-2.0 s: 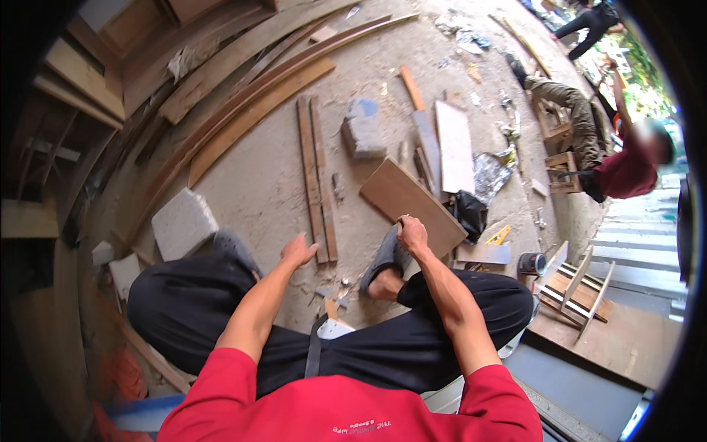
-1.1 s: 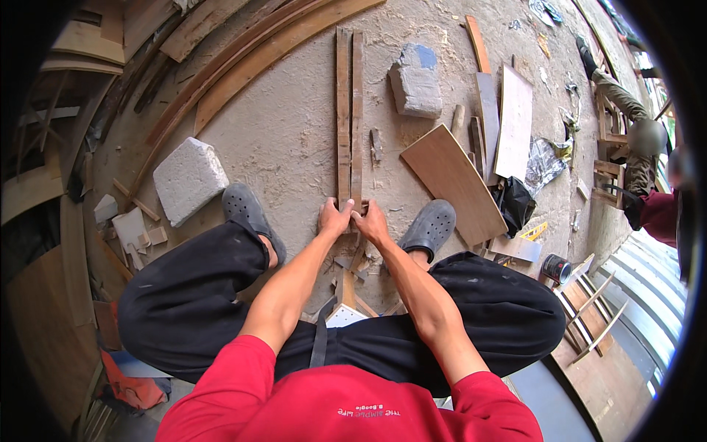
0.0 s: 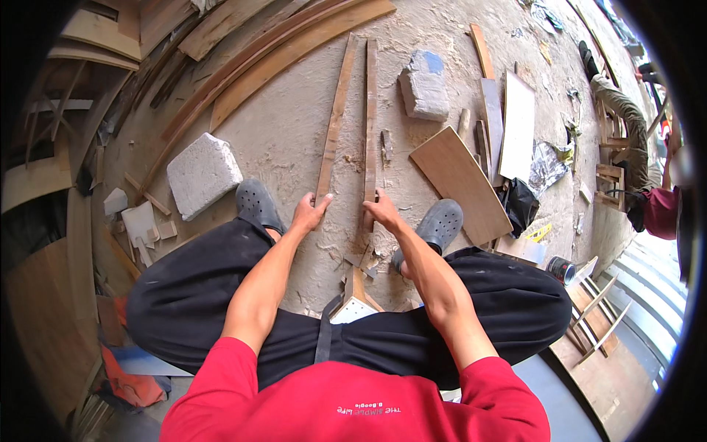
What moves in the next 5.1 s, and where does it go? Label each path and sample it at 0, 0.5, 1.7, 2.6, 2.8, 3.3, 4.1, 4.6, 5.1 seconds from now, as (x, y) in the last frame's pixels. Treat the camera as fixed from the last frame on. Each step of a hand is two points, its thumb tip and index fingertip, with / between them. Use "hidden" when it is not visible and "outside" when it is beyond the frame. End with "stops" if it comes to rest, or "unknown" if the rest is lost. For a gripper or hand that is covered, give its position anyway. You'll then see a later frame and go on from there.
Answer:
long wooden strip: (336, 122) (330, 130) (316, 119) (319, 127) (327, 135) (365, 153) (372, 132) stops
rectangular brown plywood board: (461, 186) (461, 186) (454, 177) (417, 147) (415, 147) (417, 149) (381, 164) (395, 156) (384, 165)
white rectangular block: (203, 176) (203, 176) (203, 176) (203, 176) (203, 176) (203, 176) (203, 173) (217, 167) (287, 160)
left hand: (331, 197)/(320, 201) (313, 176)/(331, 201) (309, 193)/(289, 189) (315, 206)/(299, 198) (325, 219)/(308, 208) (380, 233)/(358, 212) (206, 190)/(182, 200) (226, 187)/(195, 188) (300, 180)/(258, 172)
right hand: (363, 204)/(369, 191) (363, 206)/(374, 190) (473, 183)/(480, 175) (433, 145)/(425, 131) (429, 142)/(418, 129) (435, 147)/(428, 136) (417, 165)/(413, 154) (429, 161)/(425, 150) (417, 171)/(412, 160)

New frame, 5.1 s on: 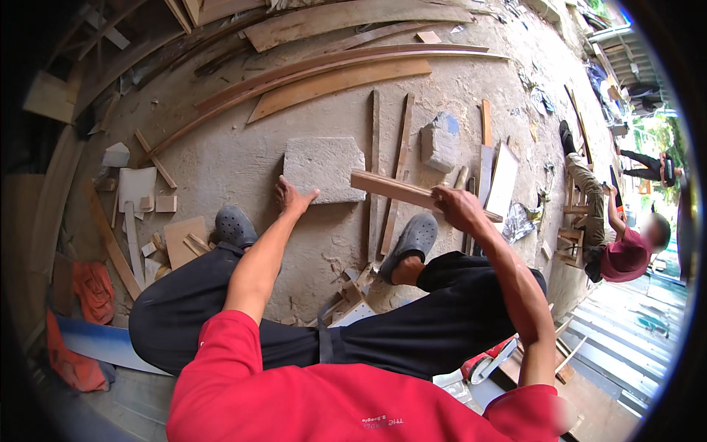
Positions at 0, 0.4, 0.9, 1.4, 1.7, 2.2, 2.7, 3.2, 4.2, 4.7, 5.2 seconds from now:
long wooden strip: (400, 168) (400, 168) (400, 168) (400, 168) (400, 168) (402, 169) (419, 173) (445, 161) (474, 173) (464, 167) (480, 181)
rectangular brown plywood board: (411, 194) (354, 215) (314, 212) (330, 205) (337, 205) (343, 207) stops
left hand: (317, 192)/(278, 175) (243, 182)/(247, 195) (255, 200)/(244, 198) (284, 203)/(263, 193) (288, 201)/(276, 183) (316, 217)/(305, 192) (328, 214)/(308, 187) (403, 157)/(393, 150) (449, 173)/(437, 141) (467, 183)/(461, 183) (478, 201)/(463, 181)
right hand: (438, 203)/(435, 194) (363, 220)/(354, 213) (323, 212)/(316, 206) (353, 199)/(359, 186) (410, 214)/(415, 212) (382, 232)/(395, 227) (419, 232)/(414, 235) (447, 236)/(442, 242) (447, 258)/(444, 260) (449, 237)/(447, 232) (437, 244)/(462, 226)

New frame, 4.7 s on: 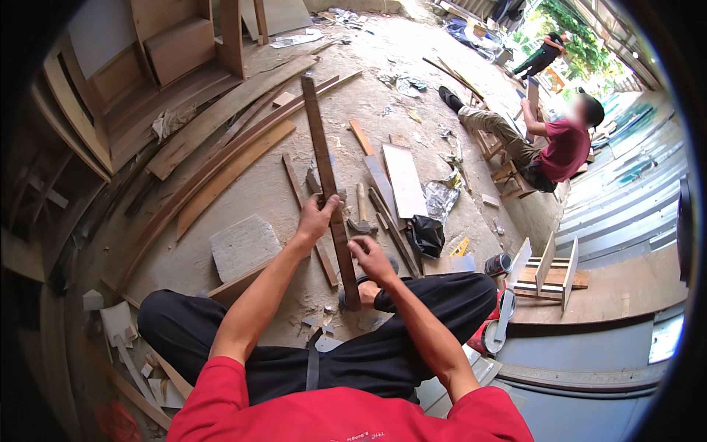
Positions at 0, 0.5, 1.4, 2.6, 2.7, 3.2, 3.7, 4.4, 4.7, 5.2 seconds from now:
long wooden strip: (328, 186) (343, 187) (288, 232) (271, 227) (265, 223) (232, 225) (229, 234) (239, 230) (233, 225) (214, 225)
left hand: (335, 196)/(336, 199) (351, 203)/(337, 197) (279, 207)/(284, 216) (258, 198)/(260, 202) (263, 204)/(258, 204) (245, 231)/(232, 227) (250, 252)/(248, 252) (260, 258)/(254, 257) (255, 254)/(255, 258) (223, 257)/(237, 245)
right hand: (350, 245)/(351, 243) (339, 255)/(358, 230) (314, 282)/(304, 263) (326, 287)/(291, 277) (315, 285)/(288, 274) (271, 299)/(282, 283) (274, 294)/(279, 281) (268, 292)/(276, 278) (268, 292)/(271, 274) (257, 301)/(246, 282)

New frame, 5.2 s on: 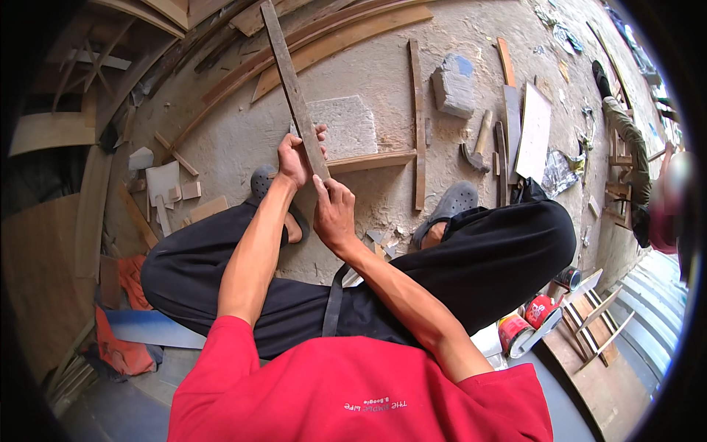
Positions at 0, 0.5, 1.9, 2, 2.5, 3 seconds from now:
long wooden strip: (297, 99) (330, 119) (341, 122) stops
left hand: (300, 137)/(323, 127) (333, 135)/(333, 137) (347, 151)/(340, 148) (345, 150)/(341, 147) (321, 164)/(317, 156) (335, 175)/(329, 165)
right hand: (325, 202)/(319, 176) (335, 190)/(341, 168) (342, 185)/(354, 169) (343, 185)/(356, 167) (344, 184)/(357, 165) (346, 189)/(359, 175)

